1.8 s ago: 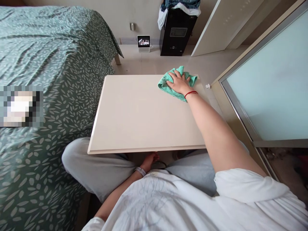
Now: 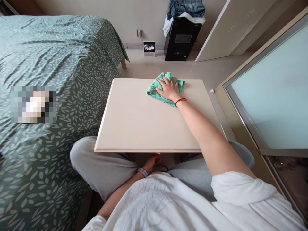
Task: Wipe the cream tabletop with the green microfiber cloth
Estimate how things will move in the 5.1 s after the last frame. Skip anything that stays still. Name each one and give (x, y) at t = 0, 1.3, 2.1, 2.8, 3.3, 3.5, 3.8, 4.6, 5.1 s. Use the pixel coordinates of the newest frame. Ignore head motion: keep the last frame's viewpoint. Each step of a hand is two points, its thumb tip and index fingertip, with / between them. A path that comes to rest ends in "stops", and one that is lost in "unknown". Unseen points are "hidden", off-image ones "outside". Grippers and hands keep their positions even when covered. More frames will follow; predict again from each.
green microfiber cloth: (165, 89) (161, 89) (162, 124) (150, 96) (148, 91) (148, 102) (150, 132) (141, 87) (142, 99)
right hand: (154, 88)/(156, 80) (151, 89)/(152, 80) (147, 137)/(147, 114) (137, 102)/(139, 89) (136, 94)/(138, 83) (136, 108)/(136, 94) (135, 144)/(132, 123) (128, 88)/(132, 79) (130, 104)/(130, 91)

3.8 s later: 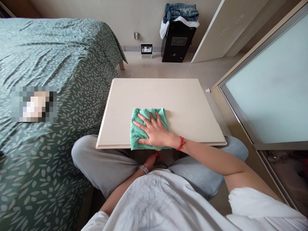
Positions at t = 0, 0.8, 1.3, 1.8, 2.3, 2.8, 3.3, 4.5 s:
green microfiber cloth: (150, 129) (141, 87) (141, 98) (142, 132) (134, 90) (134, 94) (133, 132) (130, 99)
right hand: (136, 141)/(132, 121) (128, 88)/(131, 79) (130, 103)/(130, 90) (128, 143)/(125, 124) (122, 92)/(124, 83) (122, 97)/(124, 86) (123, 143)/(114, 129) (119, 103)/(119, 92)

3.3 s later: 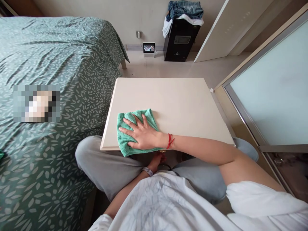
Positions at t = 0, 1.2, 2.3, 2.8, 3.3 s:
green microfiber cloth: (138, 132) (135, 98) (122, 87) (120, 98) (119, 143)
right hand: (127, 144)/(118, 129) (124, 103)/(123, 91) (113, 90)/(112, 85) (110, 104)/(108, 98) (121, 151)/(106, 156)

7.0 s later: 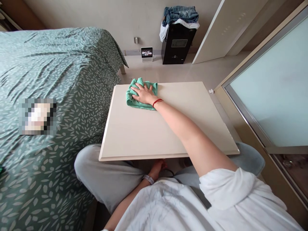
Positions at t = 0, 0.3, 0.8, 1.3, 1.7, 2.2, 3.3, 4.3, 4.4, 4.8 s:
green microfiber cloth: (141, 94) (143, 105) (155, 137) (150, 91) (151, 98) (166, 141) (160, 106) (165, 95) (165, 91) (166, 99)
right hand: (133, 96)/(130, 88) (134, 108)/(131, 98) (153, 146)/(139, 141) (140, 92)/(139, 84) (142, 100)/(141, 90) (149, 144)/(151, 130) (149, 105)/(149, 95) (154, 91)/(154, 84) (154, 88)/(154, 82) (154, 99)/(154, 90)

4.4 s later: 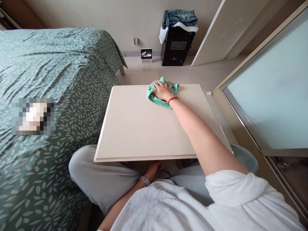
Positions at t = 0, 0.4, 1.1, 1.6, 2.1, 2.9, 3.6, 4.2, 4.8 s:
green microfiber cloth: (162, 93) (163, 101) (177, 121) (170, 92) (186, 137) (178, 93) (190, 131) (188, 111) (184, 94)
right hand: (151, 90)/(152, 83) (151, 101)/(151, 91) (164, 122)/(160, 110) (159, 88)/(160, 82) (172, 139)/(167, 125) (166, 90)/(166, 83) (176, 131)/(172, 118) (175, 109)/(173, 101) (171, 88)/(175, 80)

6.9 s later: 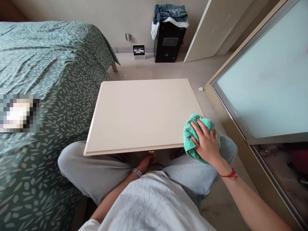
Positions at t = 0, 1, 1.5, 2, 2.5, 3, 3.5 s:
green microfiber cloth: (201, 138) (185, 89) (197, 128) (184, 107) (173, 87) (174, 128) (165, 107)
right hand: (190, 135)/(189, 120) (177, 83)/(179, 79) (185, 125)/(182, 111) (171, 102)/(171, 95) (163, 83)/(164, 78) (160, 139)/(158, 120) (152, 111)/(150, 99)

